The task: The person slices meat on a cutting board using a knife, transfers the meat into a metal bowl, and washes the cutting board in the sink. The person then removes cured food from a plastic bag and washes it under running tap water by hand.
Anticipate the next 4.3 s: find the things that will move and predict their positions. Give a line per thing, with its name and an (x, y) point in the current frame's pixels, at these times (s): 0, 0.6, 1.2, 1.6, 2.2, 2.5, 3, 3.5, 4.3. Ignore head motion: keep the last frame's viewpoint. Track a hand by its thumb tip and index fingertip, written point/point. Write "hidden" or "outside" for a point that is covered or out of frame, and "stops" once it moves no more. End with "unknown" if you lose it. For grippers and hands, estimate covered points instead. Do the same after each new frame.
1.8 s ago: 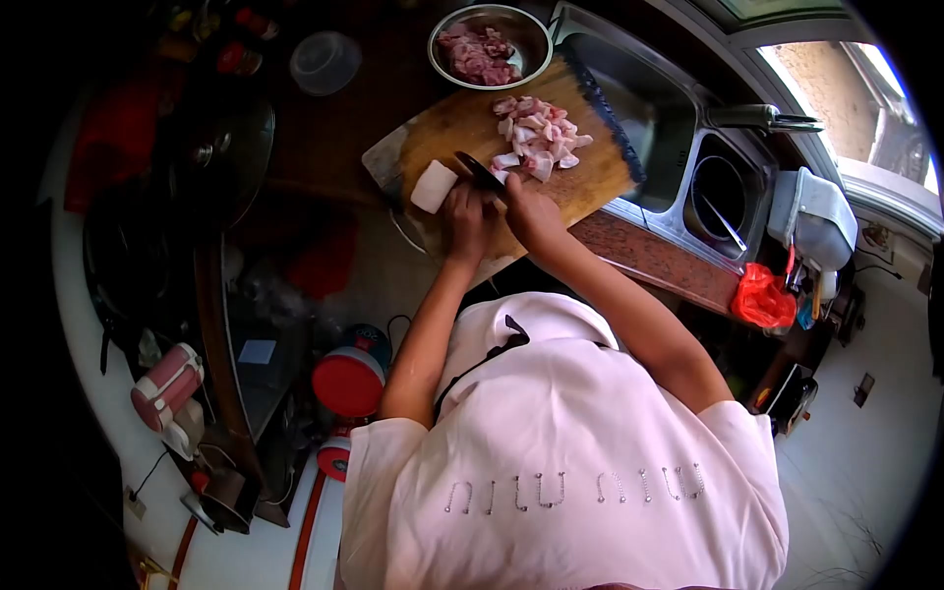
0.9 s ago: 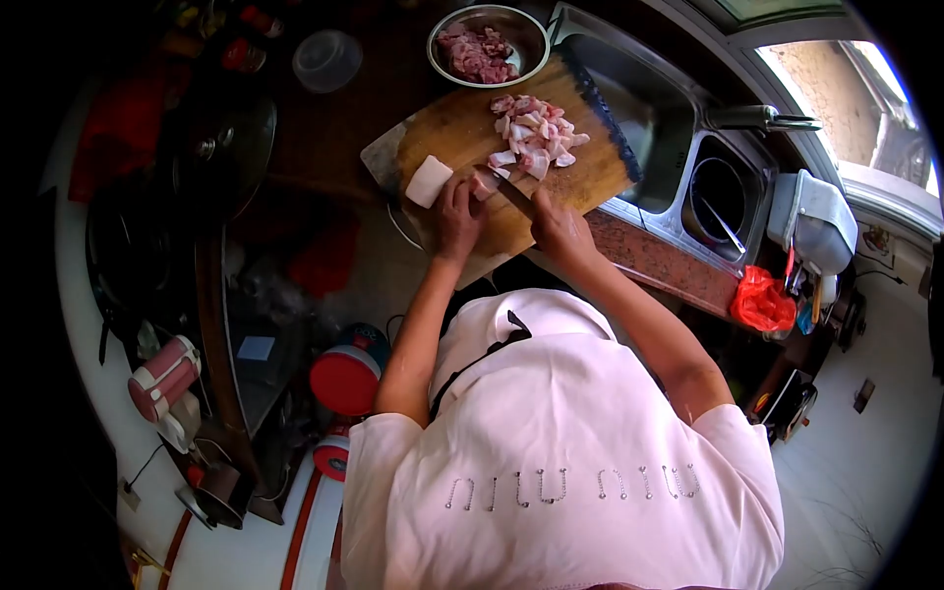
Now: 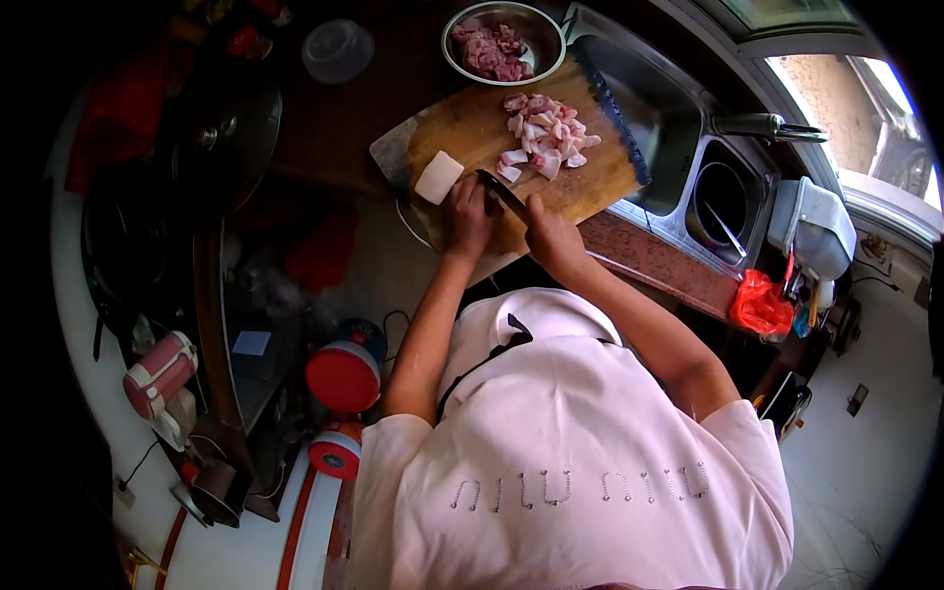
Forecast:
cleaver knife: (504, 196) (544, 169) (552, 161) (588, 147) (530, 169) (528, 198) (496, 182) (506, 187) (523, 182)
small pink pork piece: (488, 195) (505, 185) hidden hidden (505, 194) (500, 192) (494, 195) (495, 195) (505, 185)
left hand: (492, 196)/(488, 183) (510, 189)/(505, 173) (510, 194)/(512, 181) (546, 178)/(550, 162) (510, 211)/(503, 194) (509, 207)/(508, 199) (504, 207)/(504, 200) (504, 204)/(506, 197) (505, 195)/(509, 182)
right hand: (536, 227)/(534, 208) (559, 198)/(568, 187) (569, 191)/(578, 181) (600, 179)/(612, 171) (559, 194)/(563, 183) (562, 227)/(564, 215) (529, 212)/(530, 200) (538, 219)/(542, 205) (552, 206)/(553, 193)

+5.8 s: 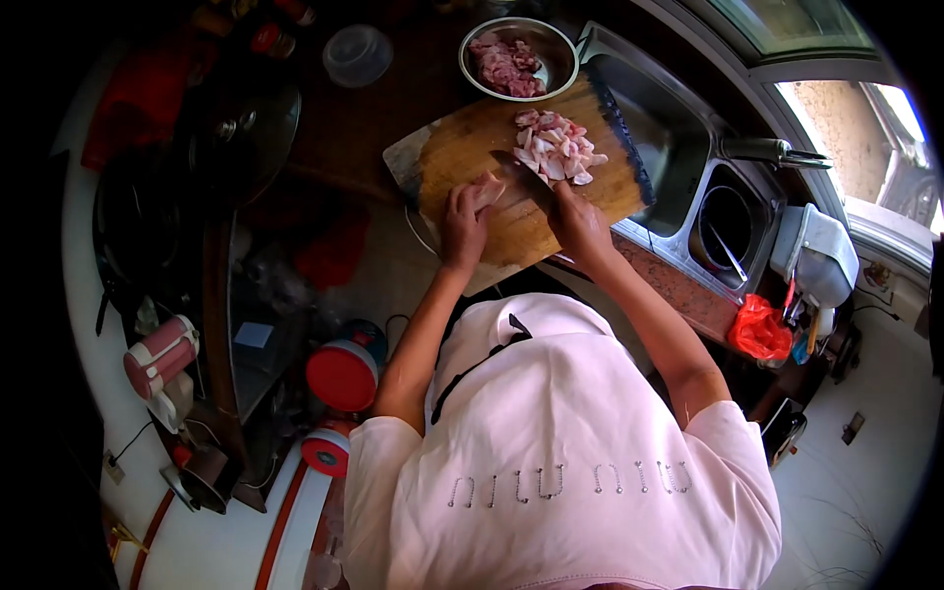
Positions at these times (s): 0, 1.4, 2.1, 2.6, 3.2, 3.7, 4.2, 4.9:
cleaver knife: (529, 180) (490, 195) (502, 216) (489, 210) (476, 199) (507, 217) (510, 206) (583, 207)
pale pork belly block: (485, 190) (483, 190) (477, 202) (473, 205) (470, 206) (457, 200) (462, 218) hidden
left hand: (486, 207)/(478, 189) (488, 208)/(483, 197) (477, 217)/(469, 205) (476, 218)/(468, 206) (478, 213)/(469, 207) (465, 205)/(451, 198) (459, 220)/(446, 207) (560, 208)/(573, 198)
right hand: (557, 214)/(559, 197) (519, 223)/(518, 210) (535, 244)/(532, 224) (525, 243)/(519, 217) (506, 227)/(507, 214) (544, 250)/(543, 238) (542, 236)/(541, 223) (603, 235)/(602, 226)

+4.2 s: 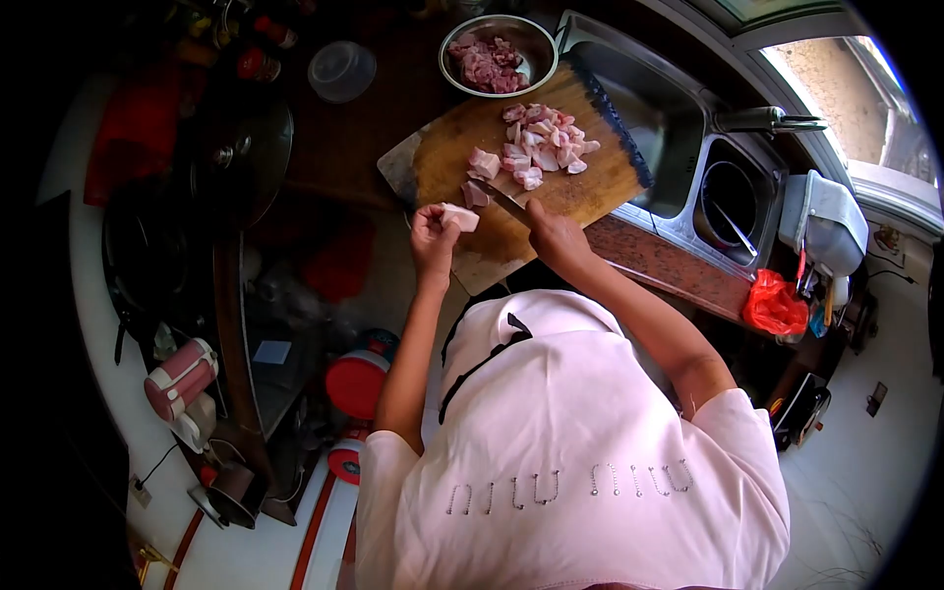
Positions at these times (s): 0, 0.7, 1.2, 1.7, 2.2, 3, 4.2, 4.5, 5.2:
cleaver knife: (504, 202) (577, 195) (556, 206) (530, 175) (534, 196) (526, 195) (491, 171) (512, 188) (526, 201)
pork belly strip: (475, 193) (475, 193) (494, 172) (511, 196) (511, 197) (506, 195) (501, 189) (499, 191) (504, 198)
left hand: (455, 221)/(442, 209) (554, 198)/(565, 187) (489, 176)/(490, 158) (512, 209)/(507, 191) (508, 203)/(509, 192) (515, 208)/(515, 197) (510, 207)/(508, 195) stops
right hand: (539, 229)/(537, 216) (600, 221)/(598, 212) (585, 230)/(591, 223) (561, 200)/(561, 190) (569, 221)/(572, 211) (557, 221)/(558, 211) (526, 199)/(524, 187) (544, 218)/(543, 205) (561, 228)/(563, 217)

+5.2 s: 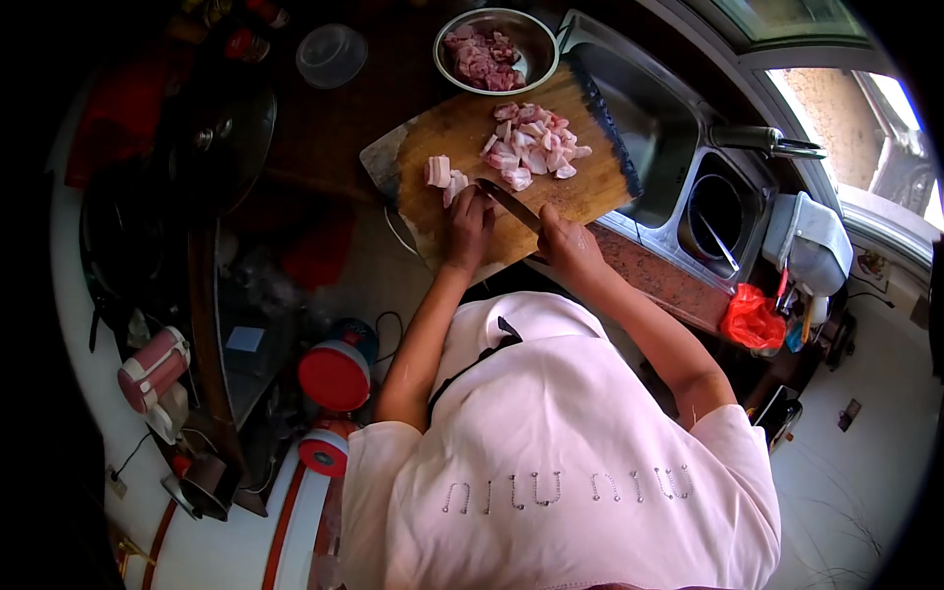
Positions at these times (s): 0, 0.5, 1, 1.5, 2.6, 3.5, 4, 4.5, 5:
cleaver knife: (512, 205) (487, 187) (502, 192) (513, 203) (497, 186) (509, 202) (478, 175) (514, 188) (523, 201)
right hand: (546, 235)/(549, 224) (518, 219)/(520, 205) (536, 219)/(540, 205) (546, 232)/(551, 223) (532, 216)/(534, 204) (545, 234)/(550, 219) (511, 200)/(516, 188) (544, 216)/(548, 204) (550, 227)/(555, 215)

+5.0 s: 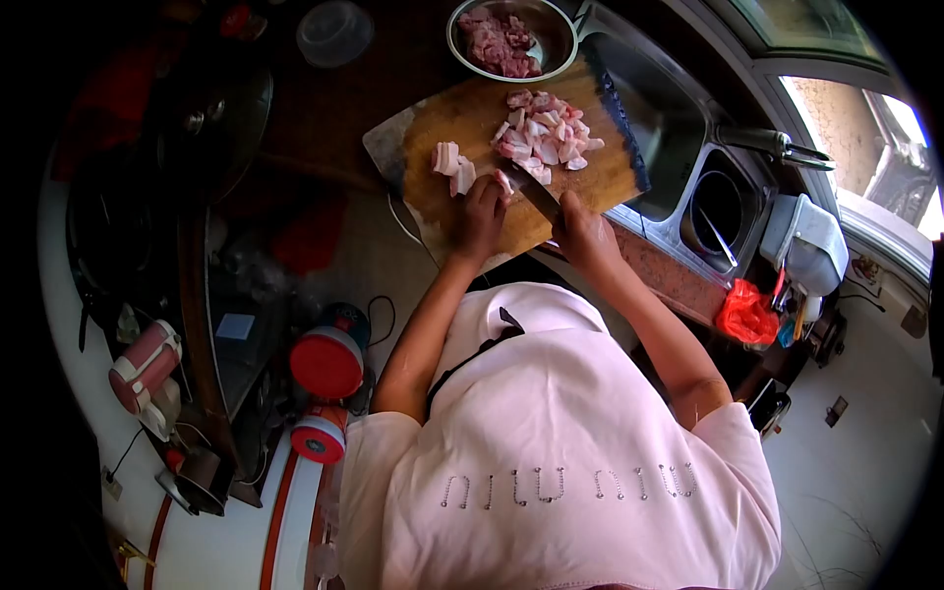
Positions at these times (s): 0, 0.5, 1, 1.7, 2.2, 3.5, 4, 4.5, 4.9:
cleaver knife: (537, 193) (535, 195) (522, 190) (504, 178) (537, 181) (525, 184) (534, 193) (495, 167) (519, 193)
pork belly strip: (504, 184) (509, 186) (504, 193) (505, 193) (554, 178) hidden hidden hidden hidden
pork belly strip: (463, 176) (463, 176) (463, 176) (463, 176) (463, 176) (466, 169) (495, 183) stops
left hand: (506, 198)/(503, 189) (509, 198)/(504, 189) (504, 198)/(503, 190) (512, 198)/(504, 191) (509, 195)/(504, 177) (476, 191)/(470, 177) (492, 205)/(497, 193) stops
right hand: (563, 222)/(570, 209) (566, 233)/(573, 220) (553, 220)/(558, 206) (535, 207)/(542, 198) (575, 214)/(580, 205) (560, 214)/(566, 202) (564, 221)/(570, 212) (530, 198)/(537, 187) (554, 222)/(562, 217)

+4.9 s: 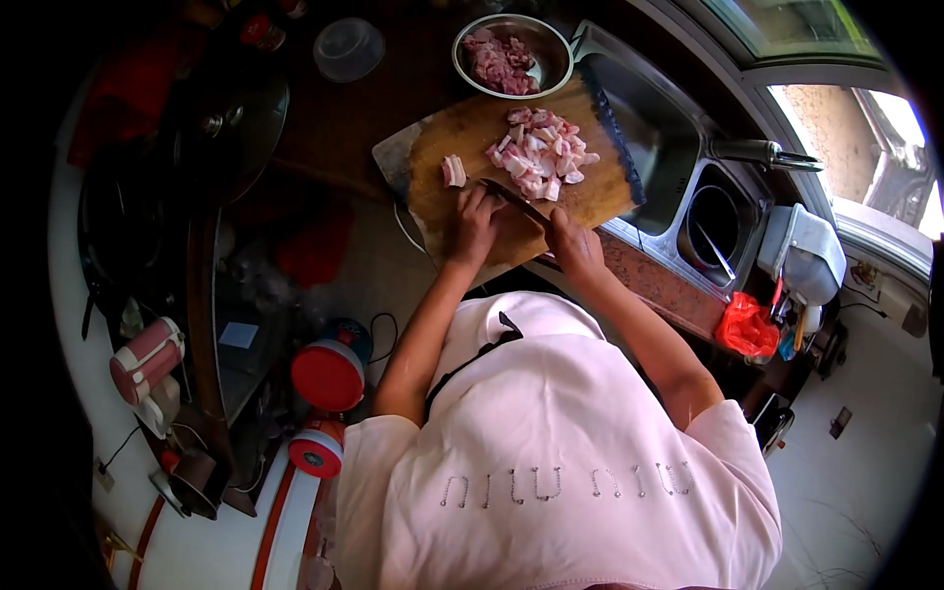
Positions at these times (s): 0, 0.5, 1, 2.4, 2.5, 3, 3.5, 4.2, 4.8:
cleaver knife: (518, 204) (528, 210) (484, 176) (514, 210) (503, 202) (526, 206) (484, 183) (522, 192) (496, 191)
right hand: (551, 231)/(559, 226) (554, 238)/(566, 232) (517, 205)/(521, 199) (547, 238)/(552, 233) (539, 230)/(544, 224) (554, 234)/(562, 227) (516, 216)/(521, 207) (548, 227)/(555, 217) (526, 220)/(533, 211)

